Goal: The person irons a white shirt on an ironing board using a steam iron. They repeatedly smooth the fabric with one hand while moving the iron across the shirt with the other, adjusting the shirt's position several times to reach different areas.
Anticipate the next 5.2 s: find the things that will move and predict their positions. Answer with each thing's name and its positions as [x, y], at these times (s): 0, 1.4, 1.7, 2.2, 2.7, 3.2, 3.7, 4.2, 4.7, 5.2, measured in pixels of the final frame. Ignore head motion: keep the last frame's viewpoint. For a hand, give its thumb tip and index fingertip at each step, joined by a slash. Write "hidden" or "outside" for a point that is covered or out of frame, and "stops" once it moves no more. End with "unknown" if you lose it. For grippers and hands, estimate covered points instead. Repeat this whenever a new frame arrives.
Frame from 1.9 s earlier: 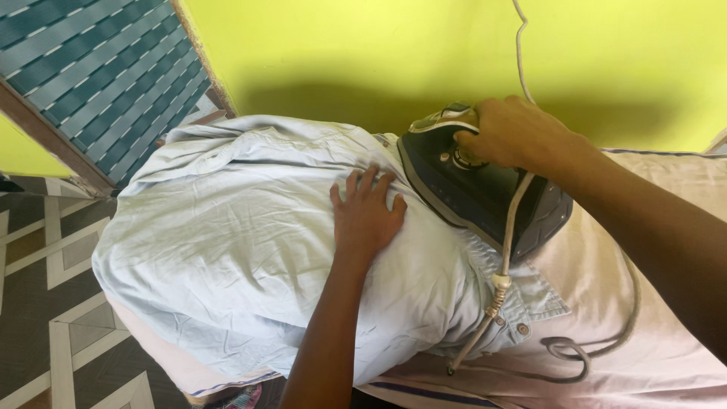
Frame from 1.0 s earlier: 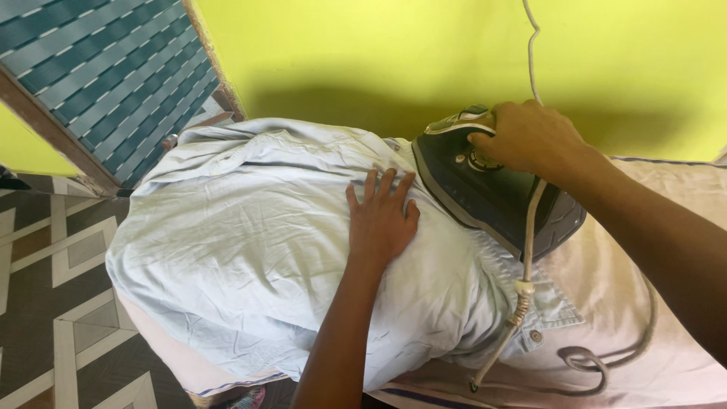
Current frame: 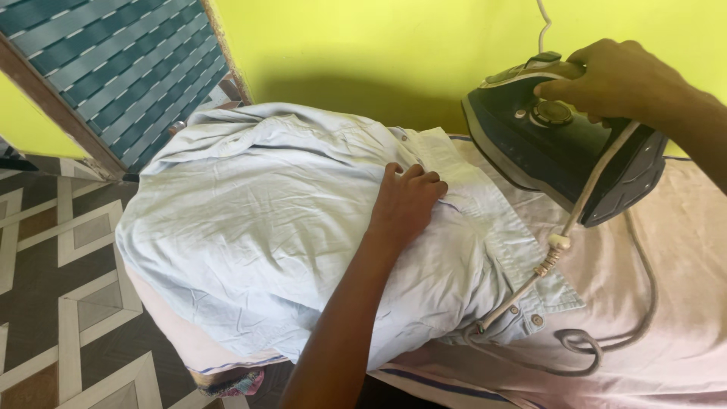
dark blue steam iron: [562, 145] [513, 184] [535, 179] [522, 178] [514, 176] [512, 177] [499, 170] [519, 191] [505, 180] [521, 194]
left hand: [425, 195]/[437, 196] [390, 137]/[387, 124] [420, 135]/[405, 129] [411, 134]/[404, 122] [422, 180]/[416, 142] [426, 268]/[408, 209] [423, 202]/[408, 166] stops
right hand: [541, 94]/[568, 95] [490, 124]/[515, 128] [516, 124]/[545, 132] [499, 128]/[521, 128] [498, 127]/[518, 120] [494, 131]/[515, 128] [478, 125]/[503, 116] [503, 147]/[506, 130] [485, 134]/[503, 122] [511, 148]/[509, 135]

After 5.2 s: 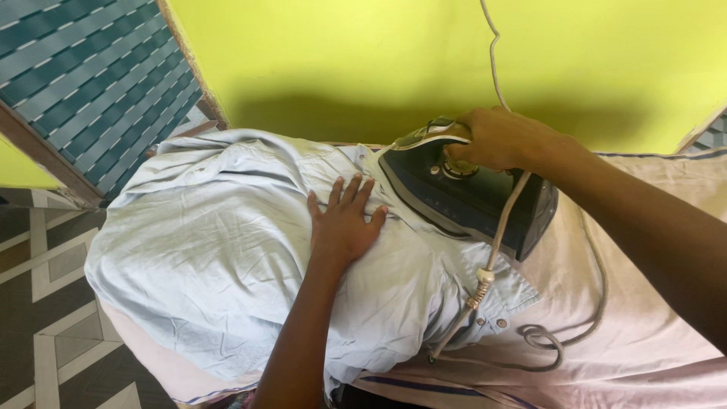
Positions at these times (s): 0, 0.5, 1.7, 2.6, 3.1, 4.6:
dark blue steam iron: [467, 194] [441, 174] [439, 173] [439, 171] [450, 185] [457, 195]
right hand: [452, 153]/[453, 141] [418, 137]/[432, 120] [420, 136]/[432, 120] [421, 133]/[432, 117] [441, 153]/[444, 134] [457, 164]/[458, 140]

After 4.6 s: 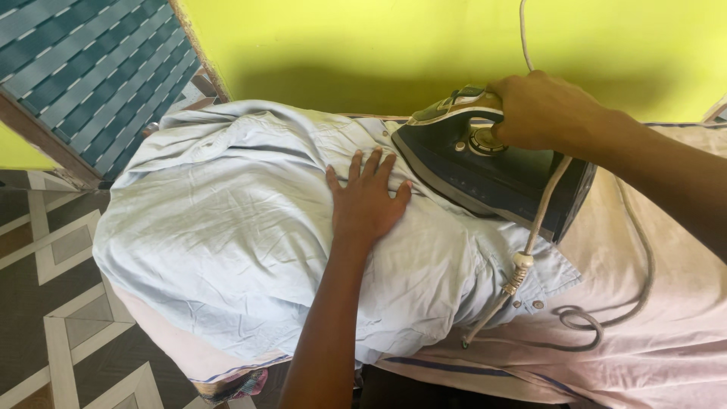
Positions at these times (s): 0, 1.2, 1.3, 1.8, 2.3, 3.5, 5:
dark blue steam iron: [494, 172] [522, 149] [538, 158] [550, 169] [557, 214] [572, 229] [567, 236]
white button-up shirt: [304, 231] [304, 231] [304, 231] [325, 245] [308, 239] stops
left hand: [407, 184]/[390, 153] [444, 225]/[440, 189] [466, 236]/[469, 217] [529, 302]/[540, 270] [513, 294]/[533, 256] [383, 204]/[379, 175] [365, 208]/[369, 176]
right hand: [497, 136]/[497, 110] [529, 113]/[519, 97] [546, 118]/[534, 103] [558, 130]/[543, 104] [552, 170]/[548, 145] [588, 195]/[568, 157] [567, 201]/[561, 177]

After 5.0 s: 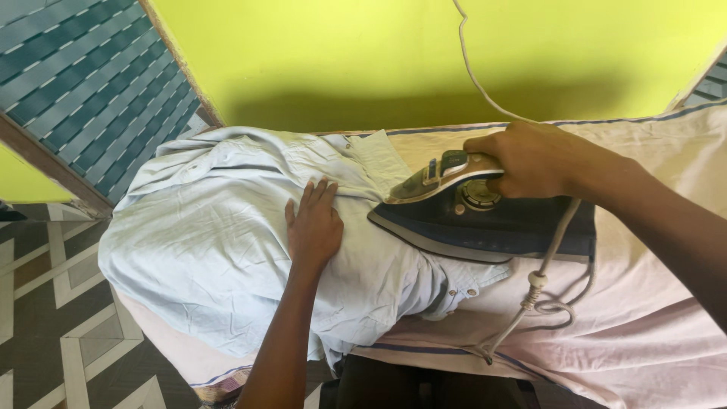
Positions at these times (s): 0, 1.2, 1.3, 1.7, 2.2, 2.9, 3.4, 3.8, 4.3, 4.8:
dark blue steam iron: [486, 218] [465, 209] [444, 200] [452, 191] [464, 186] [461, 167] [461, 158] stops
white button-up shirt: [278, 243] [278, 243] [278, 243] [278, 243] [278, 243] [285, 235] [249, 242] [235, 280] [253, 248] [238, 248]
left hand: [330, 212]/[332, 183] [328, 211]/[320, 172] [328, 211]/[317, 172] [329, 206]/[317, 171] [336, 201]/[326, 173] [289, 339]/[292, 324] [273, 323]/[273, 303] [182, 279]/[195, 272] [166, 341]/[149, 304] outside
right hand: [484, 188]/[480, 168] [458, 179]/[448, 155] [440, 169]/[432, 147] [444, 158]/[437, 144] [449, 149]/[443, 126] [417, 141]/[408, 90] [286, 301]/[257, 288] [199, 283]/[175, 254] [219, 201]/[217, 192] [247, 205]/[261, 202]

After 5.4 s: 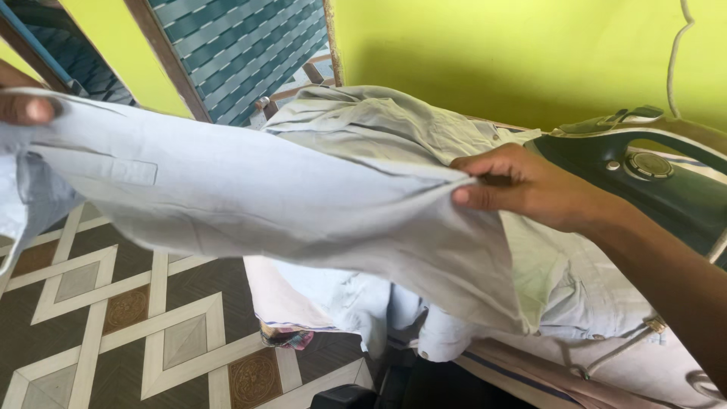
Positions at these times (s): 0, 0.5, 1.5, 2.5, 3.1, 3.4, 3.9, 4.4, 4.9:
white button-up shirt: [415, 216] [408, 209] [431, 187] [444, 185] [433, 174] [443, 177] [430, 149] [443, 144] [494, 198]
left hand: [90, 118]/[103, 127] [187, 49]/[194, 64] [230, 114]/[247, 109] [290, 133]/[244, 101] [354, 186]/[353, 160] [411, 201]/[409, 176] [346, 125]/[335, 122] [357, 131]/[354, 116] [380, 170]/[373, 152]
right hand: [449, 204]/[443, 212] [440, 281]/[438, 260] [508, 162]/[500, 159] [545, 217]/[550, 193] [467, 254]/[459, 240] [451, 265]/[440, 219] [451, 221]/[442, 192] [475, 189]/[467, 160] [652, 163]/[673, 142]

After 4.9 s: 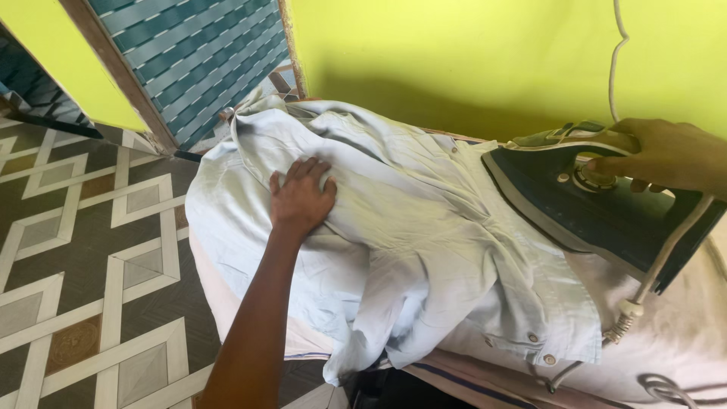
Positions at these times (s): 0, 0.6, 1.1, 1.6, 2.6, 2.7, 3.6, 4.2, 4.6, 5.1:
dark blue steam iron: [596, 204] [573, 170] [456, 214] [475, 233] [439, 218] [437, 223] [403, 204] [397, 203] [359, 183] [444, 208]
left hand: [331, 182]/[326, 165] [331, 178]/[331, 164] [319, 188]/[324, 155] [307, 192]/[311, 165] [287, 184]/[270, 167] [287, 189]/[281, 173] [281, 186]/[278, 170] [278, 187]/[270, 175] [275, 181]/[272, 174] [274, 175]/[269, 166]
right hand: [588, 172]/[608, 152] [564, 138]/[588, 134] [441, 180]/[456, 164] [464, 204]/[474, 184] [430, 187]/[437, 166] [434, 198]/[434, 177] [393, 178]/[399, 151] [353, 150]/[396, 159] [316, 133]/[358, 135] [400, 150]/[442, 163]

